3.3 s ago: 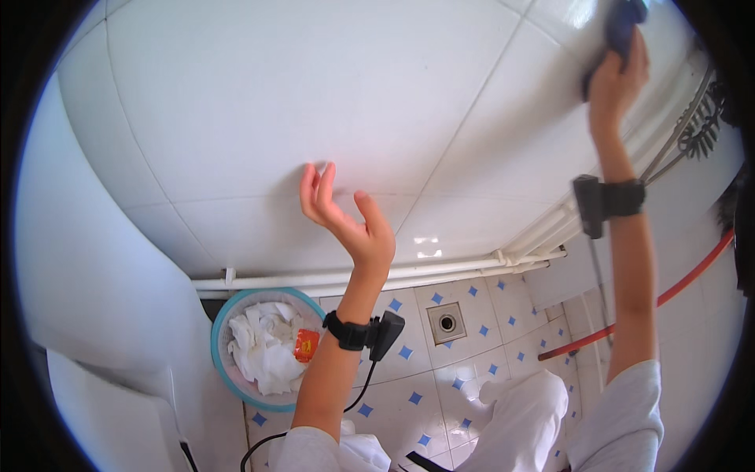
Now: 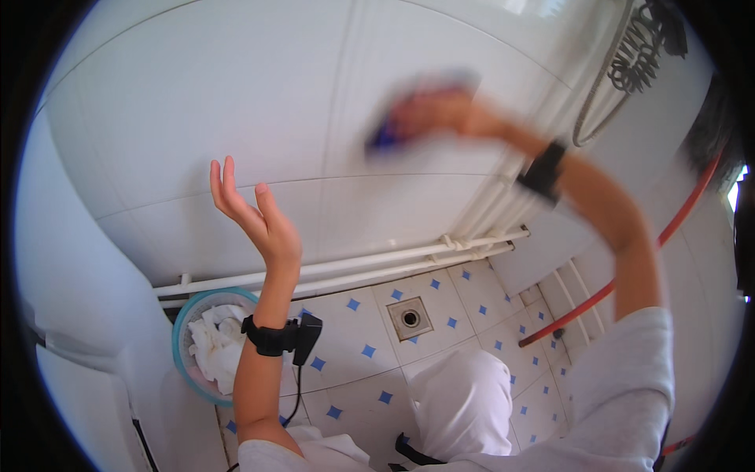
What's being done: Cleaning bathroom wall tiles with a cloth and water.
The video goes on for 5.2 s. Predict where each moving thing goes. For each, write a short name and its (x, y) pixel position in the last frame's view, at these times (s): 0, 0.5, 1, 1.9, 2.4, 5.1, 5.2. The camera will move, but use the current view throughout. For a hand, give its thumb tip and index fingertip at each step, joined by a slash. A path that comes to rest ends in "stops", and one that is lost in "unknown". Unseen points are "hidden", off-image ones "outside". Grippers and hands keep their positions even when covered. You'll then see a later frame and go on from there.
blue-purple cleaning cloth: (415, 113) (444, 200) (406, 213) (343, 236) (510, 119) hidden hidden
left hand: (270, 173)/(242, 148) (325, 182)/(305, 151) (320, 176)/(305, 146) (283, 170)/(278, 143) (311, 174)/(303, 146) (185, 178)/(166, 156) (177, 183)/(156, 162)
right hand: (427, 167)/(403, 162) (455, 194)/(444, 183) unknown

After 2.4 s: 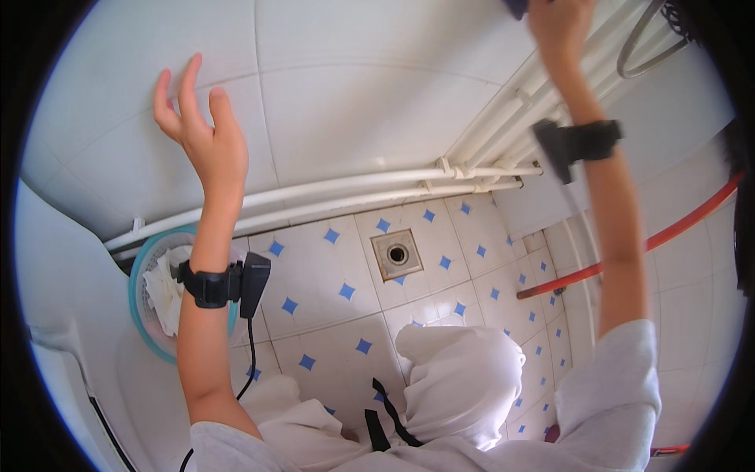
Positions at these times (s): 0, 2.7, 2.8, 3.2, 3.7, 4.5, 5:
blue-purple cleaning cloth: (518, 7) hidden hidden (250, 166) (333, 92) (329, 155) (289, 155)
left hand: (220, 85)/(206, 52) (91, 134)/(72, 119) (84, 143)/(66, 129) (123, 120)/(120, 121) (230, 162)/(219, 182) (284, 155)/(290, 149) (253, 119)/(259, 107)

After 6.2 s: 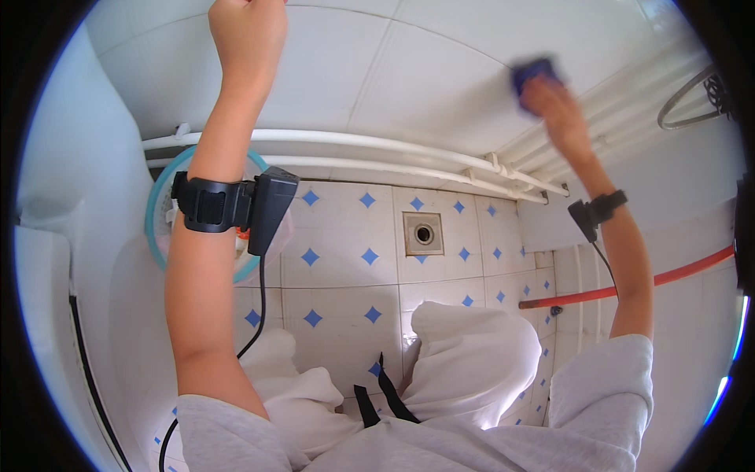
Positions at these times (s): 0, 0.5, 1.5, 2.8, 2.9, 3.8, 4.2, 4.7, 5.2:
blue-purple cleaning cloth: (534, 80) (491, 147) (443, 160) (491, 188) (492, 187) (502, 196) (508, 197) (547, 215) (556, 189)
left hand: outside outside (365, 110)/(371, 111) (346, 165)/(347, 156) (347, 165)/(348, 156) (345, 173)/(350, 152) (403, 180)/(410, 173) (409, 157)/(426, 147) (393, 149)/(405, 137)
right hand: (547, 106)/(533, 92) (497, 163)/(484, 146) (444, 175)/(438, 166) (490, 195)/(494, 176) (490, 193)/(494, 175) (498, 208)/(503, 185) (502, 207)/(513, 184) (546, 219)/(554, 203) (551, 194)/(558, 180)

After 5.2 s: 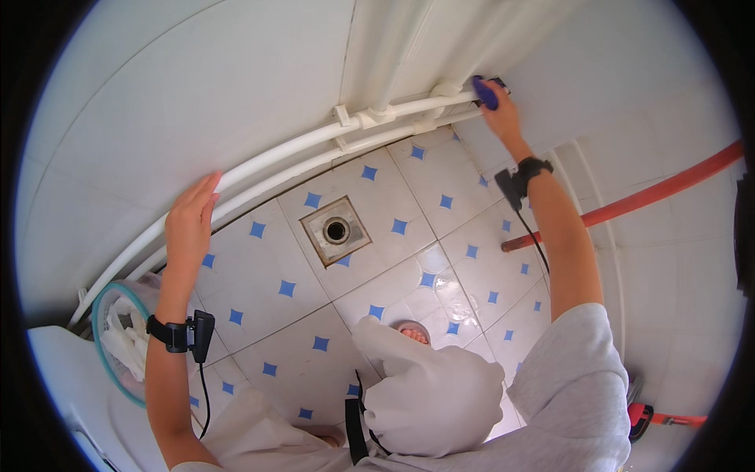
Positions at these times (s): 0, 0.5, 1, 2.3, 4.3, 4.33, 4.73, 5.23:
blue-purple cleaning cloth: (487, 92) (490, 72) (421, 82) (308, 76) (221, 111) (226, 131) hidden (107, 230)
left hand: (211, 193)/(216, 170) (216, 191)/(221, 170) (216, 191)/(223, 167) (224, 193)/(226, 169) (148, 153)/(135, 161) (146, 156)/(132, 165) (50, 198)/(50, 217) unknown
right hand: (483, 102)/(484, 79) (485, 81)/(497, 59) (407, 87)/(440, 68) (345, 80)/(308, 63) (231, 107)/(188, 98) (232, 132)/(191, 130) unknown

